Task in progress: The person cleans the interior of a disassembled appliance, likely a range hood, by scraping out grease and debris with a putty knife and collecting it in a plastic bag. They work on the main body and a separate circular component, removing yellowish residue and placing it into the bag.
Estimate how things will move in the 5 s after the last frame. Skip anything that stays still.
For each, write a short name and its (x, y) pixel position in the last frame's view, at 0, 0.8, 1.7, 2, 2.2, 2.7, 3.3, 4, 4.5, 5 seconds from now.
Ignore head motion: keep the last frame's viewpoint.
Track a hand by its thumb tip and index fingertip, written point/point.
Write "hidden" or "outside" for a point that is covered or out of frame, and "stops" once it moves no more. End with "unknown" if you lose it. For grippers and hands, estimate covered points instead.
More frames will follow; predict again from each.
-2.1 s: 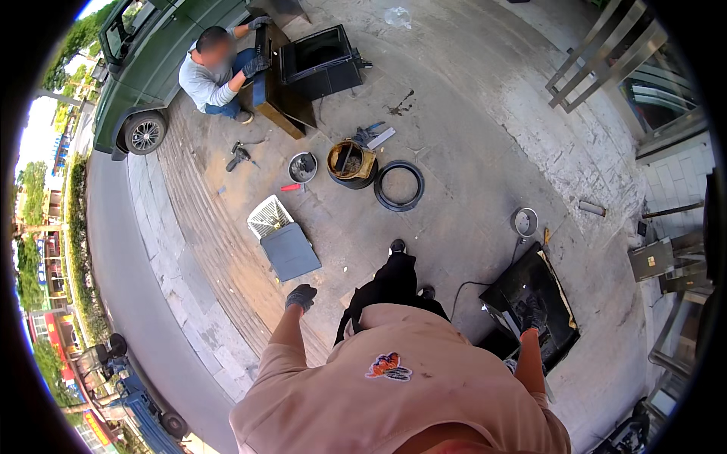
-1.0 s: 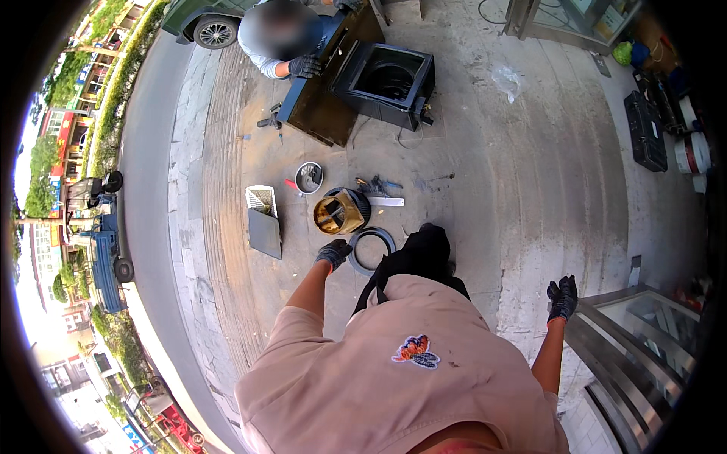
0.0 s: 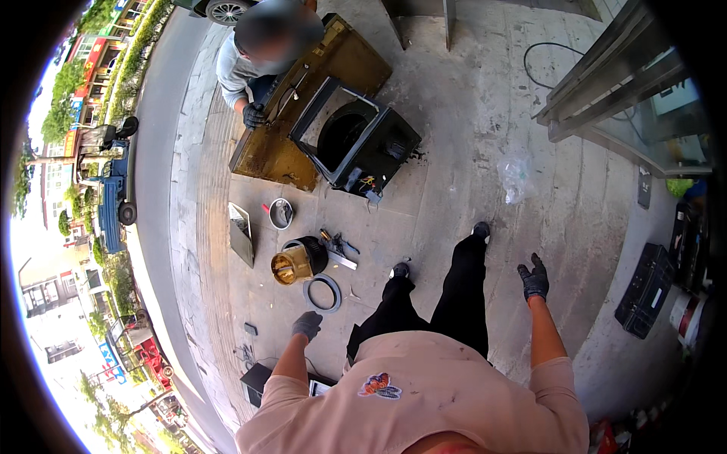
clear plastic bag: (515, 178) (519, 176) (434, 241) (380, 288) (368, 288) (350, 262) (290, 313) (260, 298) (340, 299) (325, 280)
left hand: (324, 320)/(321, 318) (382, 382)/(378, 381) (375, 360)/(373, 355) (360, 402)/(362, 400) (368, 412)/(371, 411) (352, 412)/(356, 411) (340, 432)/(347, 430) (351, 441)/(356, 440) (312, 421)/(316, 420) (301, 409)/(304, 407)
right hand: (521, 268)/(535, 255) (518, 172)/(532, 156) (439, 263)/(438, 254) (372, 309)/(369, 304) (356, 309)/(348, 303) (324, 280)/(318, 271) (269, 333)/(268, 327) (246, 328)/(245, 319) (315, 336)/(312, 323) (296, 311)/(297, 301)

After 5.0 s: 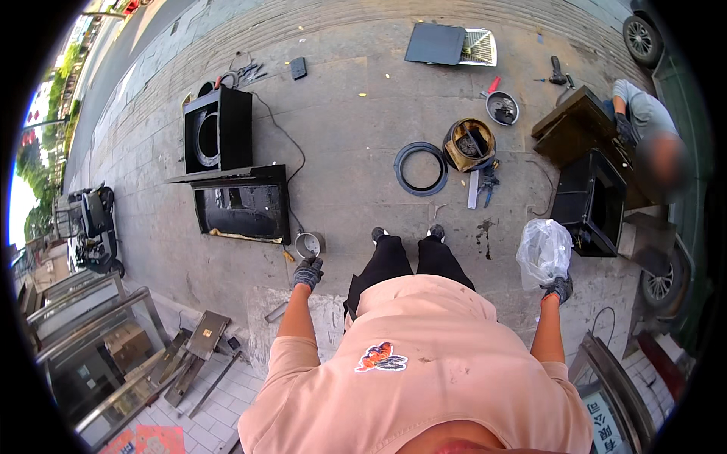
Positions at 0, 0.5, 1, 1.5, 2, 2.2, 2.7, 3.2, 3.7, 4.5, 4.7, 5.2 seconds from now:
clear plastic bag: (544, 252) (460, 138) (449, 110) (435, 6) (436, 0) outside outside outside (388, 13) (417, 11) (422, 13) (434, 12)
left hand: (321, 260)/(319, 257) (284, 284)/(284, 285) (234, 138)/(234, 137) (239, 53)/(239, 59) outside outside outside outside outside (487, 26)/(489, 30) (500, 62)/(504, 69) (502, 38)/(507, 43)
right hand: (559, 273)/(563, 266) (489, 147)/(492, 144) (478, 125)/(481, 119) (465, 9)/(471, 13) (444, 3)/(448, 8) (431, 1)/(435, 7) outside outside outside/(377, 3) (406, 0)/(405, 5) (411, 2)/(409, 7) (422, 3)/(418, 7)

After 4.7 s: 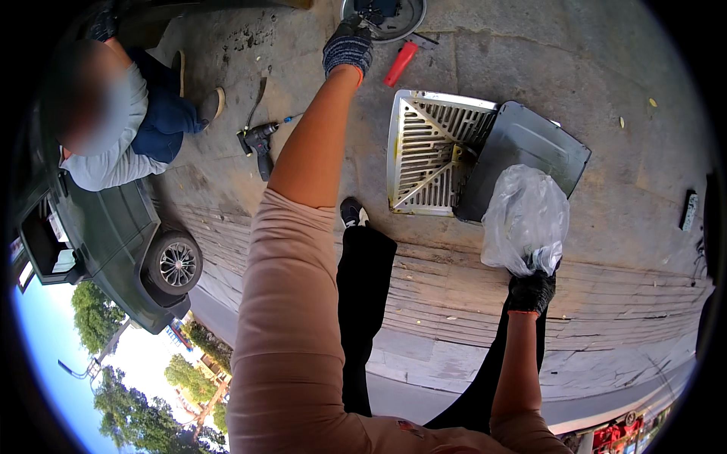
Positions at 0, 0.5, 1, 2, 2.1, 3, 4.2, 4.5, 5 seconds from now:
clear plastic bag: (526, 220) (501, 215) (461, 249) (407, 288) (415, 289) (447, 406) hidden hidden hidden
putty knife with wooden handle: (298, 213) (298, 213) (298, 213) (334, 280) (340, 288) (256, 320) (317, 396) (531, 419) (610, 403)
left hand: (363, 30)/(355, 18) (346, 135)/(339, 128) (306, 227)/(285, 222) (330, 286)/(331, 288) (335, 295)/(337, 298) (245, 339)/(255, 339) (318, 451)/(316, 436) outside (619, 453)/(599, 450)
right hand: (545, 258)/(549, 246) (529, 247)/(537, 239) (490, 253)/(483, 241) (417, 306)/(428, 286) (427, 314)/(436, 292) (485, 447)/(496, 437) unknown

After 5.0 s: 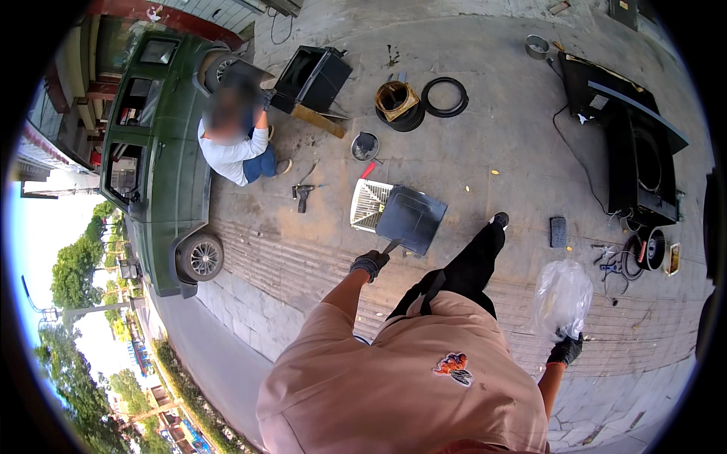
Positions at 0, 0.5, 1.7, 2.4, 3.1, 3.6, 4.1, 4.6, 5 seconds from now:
clear plastic bag: (562, 301) (604, 265) (642, 310) (648, 340) (681, 311) (676, 264) (675, 239) (679, 216) (683, 223)
putty knife with wooden handle: (389, 250) (455, 172) (547, 199) (643, 211) (661, 234) (646, 239) (641, 239) (594, 261) (635, 226)
long scraper with red T-handle: hidden hidden (639, 240) (639, 240) (639, 240) (639, 240) (641, 240) (609, 255) (609, 255)
left hand: (388, 256)/(382, 260) (453, 181)/(442, 182) (551, 207)/(538, 200) (641, 220)/(638, 212) (661, 246)/(658, 241) (653, 249)/(644, 248) (643, 252)/(639, 243) (595, 267)/(591, 264) (636, 235)/(632, 225)
right hand: (575, 327)/(577, 323) (612, 300)/(617, 292) (641, 342)/(645, 336) (641, 368)/(645, 365) (683, 332)/(685, 328) (681, 280)/(682, 277) (684, 251)/(685, 242) (685, 223)/(686, 220) (678, 214)/(681, 208)

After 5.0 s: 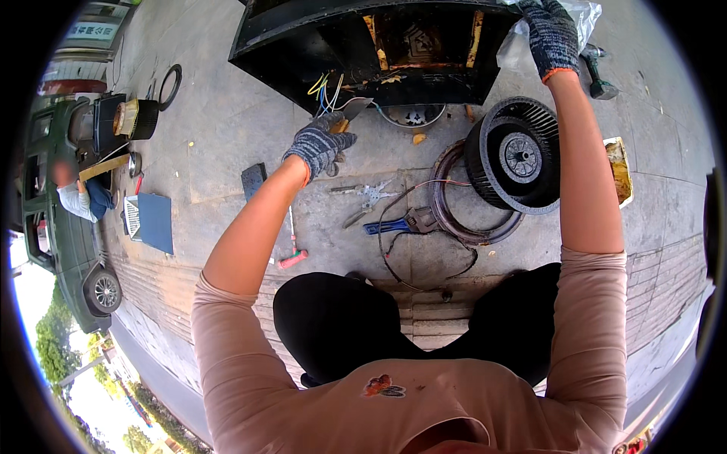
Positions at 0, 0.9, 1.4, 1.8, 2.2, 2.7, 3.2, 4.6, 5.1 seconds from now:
clear plastic bag: (574, 28) (572, 57) (573, 53) (572, 51) (569, 45) (571, 50) (572, 49) (510, 51) (576, 88)
putty knife with wooden handle: (348, 116) (371, 75) (379, 79) (398, 72) (417, 66) (409, 75) (433, 82) hidden (382, 105)
left hand: (355, 137)/(344, 118) (377, 75)/(370, 86) (382, 78)/(377, 85) (398, 86)/(390, 88) (416, 67)/(411, 77) (406, 83)/(403, 87) (434, 94)/(425, 95) (471, 89)/(461, 90) (353, 108)/(370, 107)
right hand: (528, 2)/outside outside outside outside outside outside outside outside (624, 102)/(617, 90)

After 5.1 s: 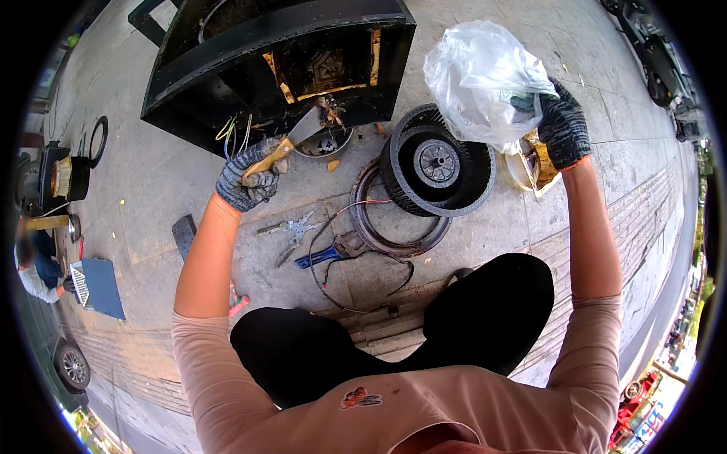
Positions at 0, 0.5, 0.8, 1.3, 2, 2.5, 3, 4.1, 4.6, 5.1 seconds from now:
clear plastic bag: (485, 85) (373, 134) (292, 144) (310, 163) (308, 179) (293, 232) (283, 237) (276, 237) (267, 234) (268, 189)
putty knife with wooden handle: (291, 138) (303, 181) (253, 200) (281, 189) (276, 240) (262, 132) (247, 120) (243, 134) (240, 134) (233, 172)
left hand: (263, 146)/(280, 142) (284, 174)/(304, 176) (239, 191)/(257, 186) (262, 194)/(281, 189) (262, 234)/(279, 239) (267, 142)/(264, 141) (249, 121)/(246, 131) (251, 146)/(233, 137) (242, 137)/(240, 144) (238, 157)/(239, 164)
right hand: (537, 87)/(530, 78) (345, 136)/(333, 130) (279, 200)/(262, 173) (332, 152)/(325, 150) (326, 199)/(328, 188) (320, 212)/(322, 219) (307, 215)/(315, 222) (297, 214)/(304, 219) (288, 205)/(296, 218) (297, 188)/(299, 185)

